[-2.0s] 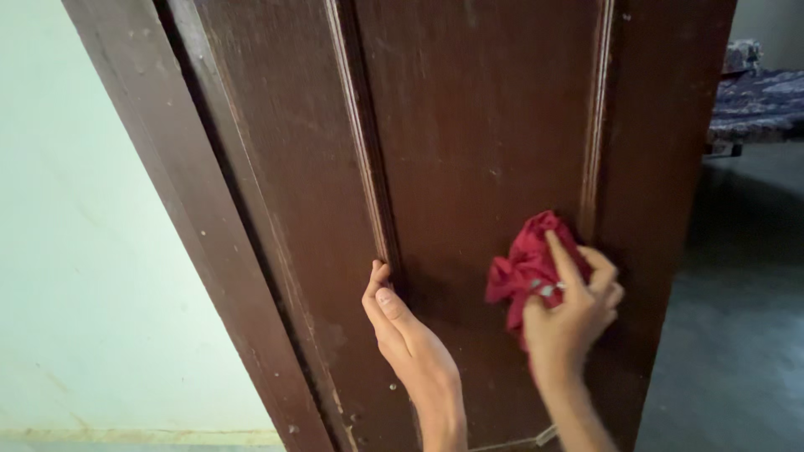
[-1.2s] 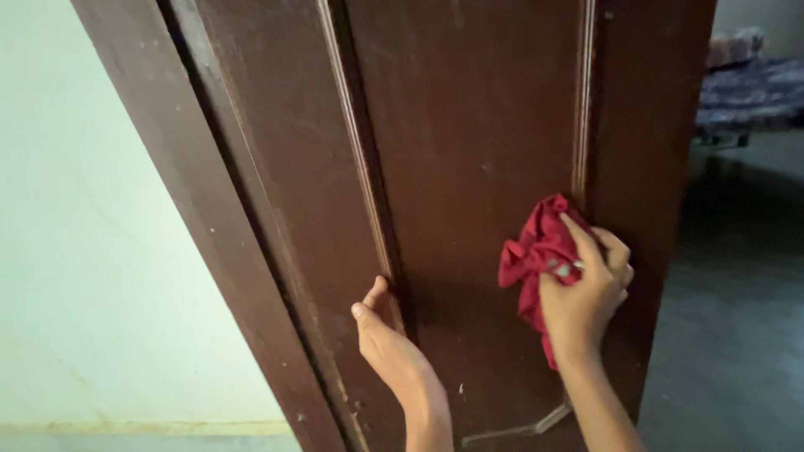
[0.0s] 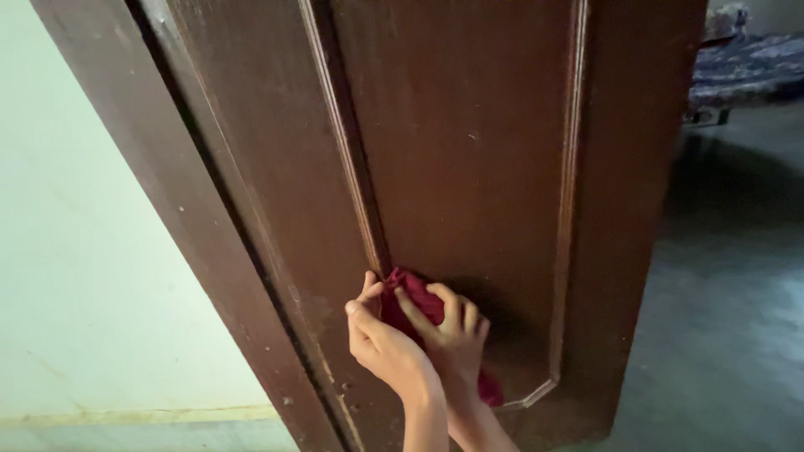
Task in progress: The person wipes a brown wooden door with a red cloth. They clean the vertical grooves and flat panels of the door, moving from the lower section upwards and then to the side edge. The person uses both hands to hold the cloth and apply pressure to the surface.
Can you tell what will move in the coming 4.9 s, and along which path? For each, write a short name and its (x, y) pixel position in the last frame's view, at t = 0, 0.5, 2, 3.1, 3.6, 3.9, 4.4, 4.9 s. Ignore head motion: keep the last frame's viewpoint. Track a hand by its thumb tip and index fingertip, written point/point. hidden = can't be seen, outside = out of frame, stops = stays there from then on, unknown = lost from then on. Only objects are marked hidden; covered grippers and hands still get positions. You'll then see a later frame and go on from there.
red cloth: (427, 314) (528, 273) (477, 332) (431, 332) (455, 276) (440, 312) (487, 265) (501, 246)
left hand: (350, 308)/(387, 289) (347, 322)/(389, 297) (353, 340)/(383, 314) (352, 338)/(384, 312) (357, 325)/(387, 298) (355, 325)/(388, 298) (360, 318)/(394, 287) (375, 313)/(395, 284)
right hand: (409, 321)/(401, 287) (529, 295)/(547, 245) (480, 340)/(452, 303) (408, 342)/(404, 307) (455, 294)/(436, 242) (428, 316)/(395, 287) (496, 290)/(498, 234) (517, 262)/(505, 213)

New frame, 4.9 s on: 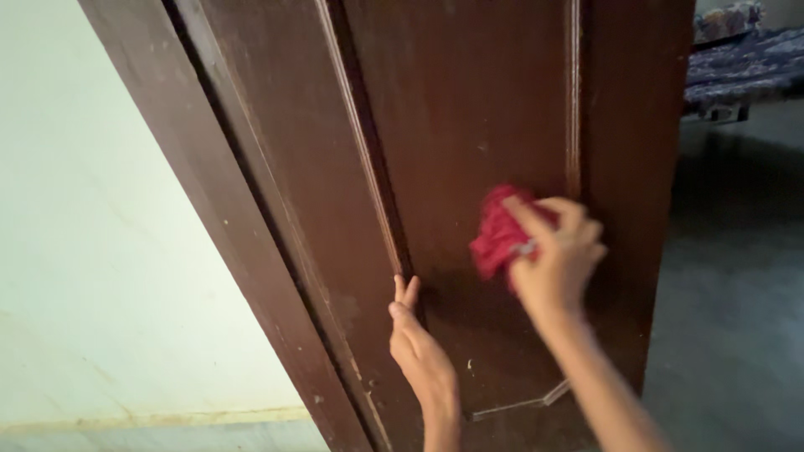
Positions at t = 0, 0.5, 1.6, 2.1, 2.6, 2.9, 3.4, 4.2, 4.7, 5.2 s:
red cloth: (509, 236) (454, 303) (518, 259) (456, 293) (499, 262) (441, 268) (518, 95) (495, 133) (481, 92) (479, 83)
left hand: (392, 303)/(409, 277) (407, 304)/(413, 275) (416, 297)/(409, 273) (405, 304)/(400, 279) (391, 302)/(390, 278) (386, 295)/(381, 268) (376, 122)/(342, 73) (383, 128)/(365, 81) stops
right hand: (525, 251)/(511, 204) (432, 314)/(432, 277) (527, 276)/(522, 220) (475, 304)/(439, 267) (511, 277)/(506, 224) (456, 287)/(426, 235) (517, 103)/(479, 55) (454, 140)/(424, 122) (451, 84)/(416, 58) (454, 72)/(413, 47)

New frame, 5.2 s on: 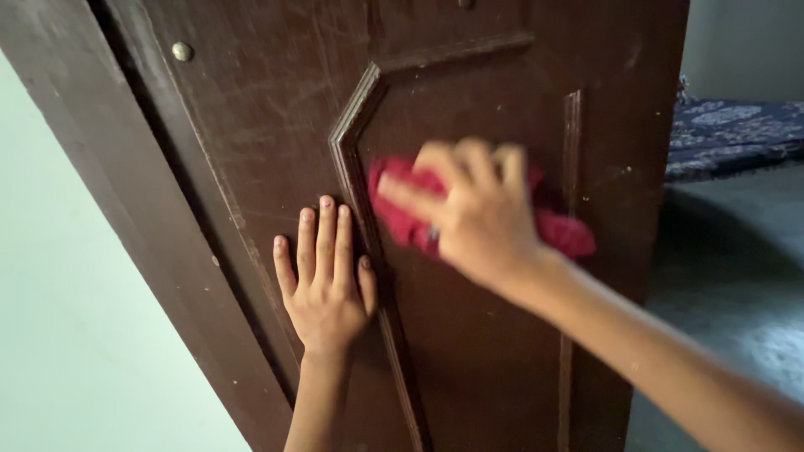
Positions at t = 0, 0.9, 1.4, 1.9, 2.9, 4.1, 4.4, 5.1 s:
red cloth: (455, 210) (472, 148) (515, 128) (504, 224) (449, 308) (421, 334) (399, 275) (479, 237)
left hand: (359, 252)/(340, 206) (361, 255)/(334, 208) (356, 251)/(326, 206) (355, 257)/(326, 208) (361, 271)/(313, 221) (317, 278)/(300, 223) (314, 279)/(294, 224) (315, 275)/(295, 227)
right hand: (428, 195)/(386, 180) (449, 140)/(423, 115) (522, 130)/(488, 90) (517, 214)/(477, 177) (442, 305)/(404, 275) (386, 330)/(358, 308) (385, 267)/(337, 238) (459, 227)/(435, 197)

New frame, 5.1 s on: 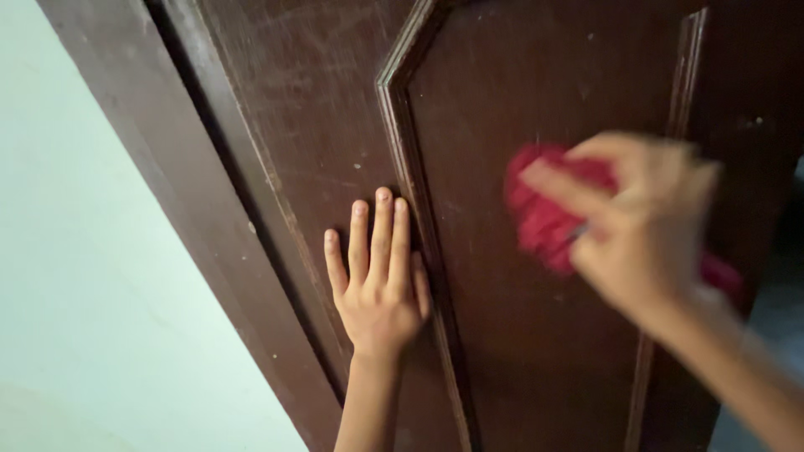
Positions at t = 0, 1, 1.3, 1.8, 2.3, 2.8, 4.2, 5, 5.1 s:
red cloth: (584, 216) (585, 317) (579, 234) (573, 302) (543, 262) (545, 258) (576, 332) (626, 321) (615, 324)
left hand: (410, 248)/(396, 198) (455, 290)/(426, 244) (476, 304)/(428, 251) (474, 310)/(427, 256) (456, 310)/(426, 259) (479, 373)/(457, 343) (497, 353)/(464, 311) (510, 368)/(472, 332) (509, 370)/(471, 334)
right hand: (558, 205)/(540, 172) (539, 323)/(519, 306) (545, 224)/(527, 206) (519, 315)/(501, 294) (511, 273)/(474, 268) (518, 260)/(474, 261) (584, 343)/(566, 292) (632, 341)/(628, 285) (621, 347)/(628, 291)

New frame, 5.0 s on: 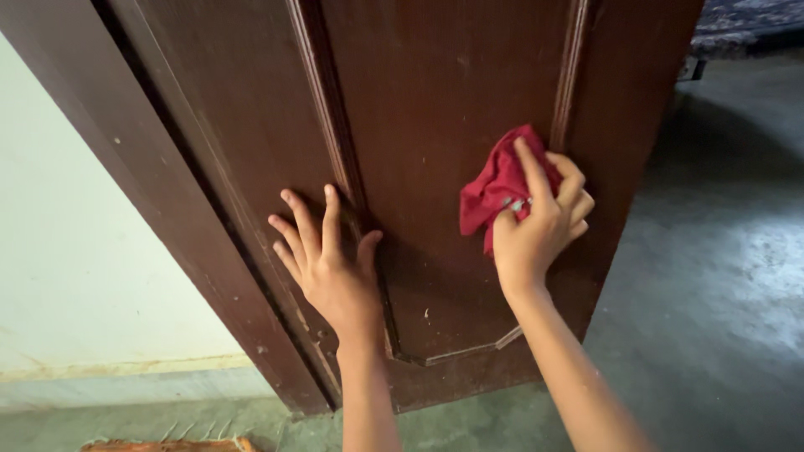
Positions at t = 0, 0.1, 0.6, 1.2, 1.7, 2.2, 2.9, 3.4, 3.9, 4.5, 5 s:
red cloth: (505, 188) (495, 193) (454, 229) (419, 284) (484, 228) (430, 234) (421, 280) (415, 355) (385, 304) (376, 275) (367, 290)
left hand: (378, 232)/(330, 186) (377, 234)/(330, 189) (360, 238)/(323, 192) (371, 234)/(276, 221) (372, 227)/(284, 218) (364, 230)/(276, 222) (358, 244)/(288, 246) (350, 371)/(369, 352) (320, 389)/(369, 350) stops
right hand: (510, 211)/(510, 146) (499, 218)/(510, 153) (464, 230)/(436, 187) (407, 288)/(383, 253) (485, 248)/(497, 193) (442, 237)/(408, 196) (424, 297)/(414, 254) (391, 372)/(375, 348) (385, 308)/(350, 287) (383, 286)/(354, 257) (365, 296)/(337, 274)

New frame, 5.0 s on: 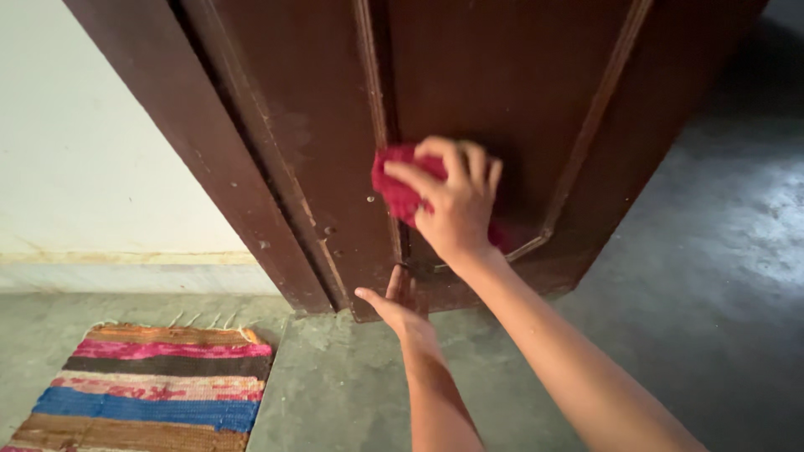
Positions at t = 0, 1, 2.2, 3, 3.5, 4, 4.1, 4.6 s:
red cloth: (421, 191) (435, 252) (449, 251) (479, 285) (474, 278) (516, 285) (494, 287) (505, 290)
left hand: (356, 292)/(400, 266) (359, 289)/(402, 267) (354, 285)/(394, 265) (361, 296)/(395, 275) (361, 293)/(405, 270) (374, 299)/(410, 278) (371, 299)/(405, 279) (363, 300)/(396, 279)
right hand: (417, 198)/(392, 170) (420, 249)/(392, 241) (440, 251)/(409, 224) (464, 290)/(429, 265) (452, 287)/(429, 277) (497, 288)/(482, 266) (478, 288)/(461, 268) (484, 291)/(466, 278)

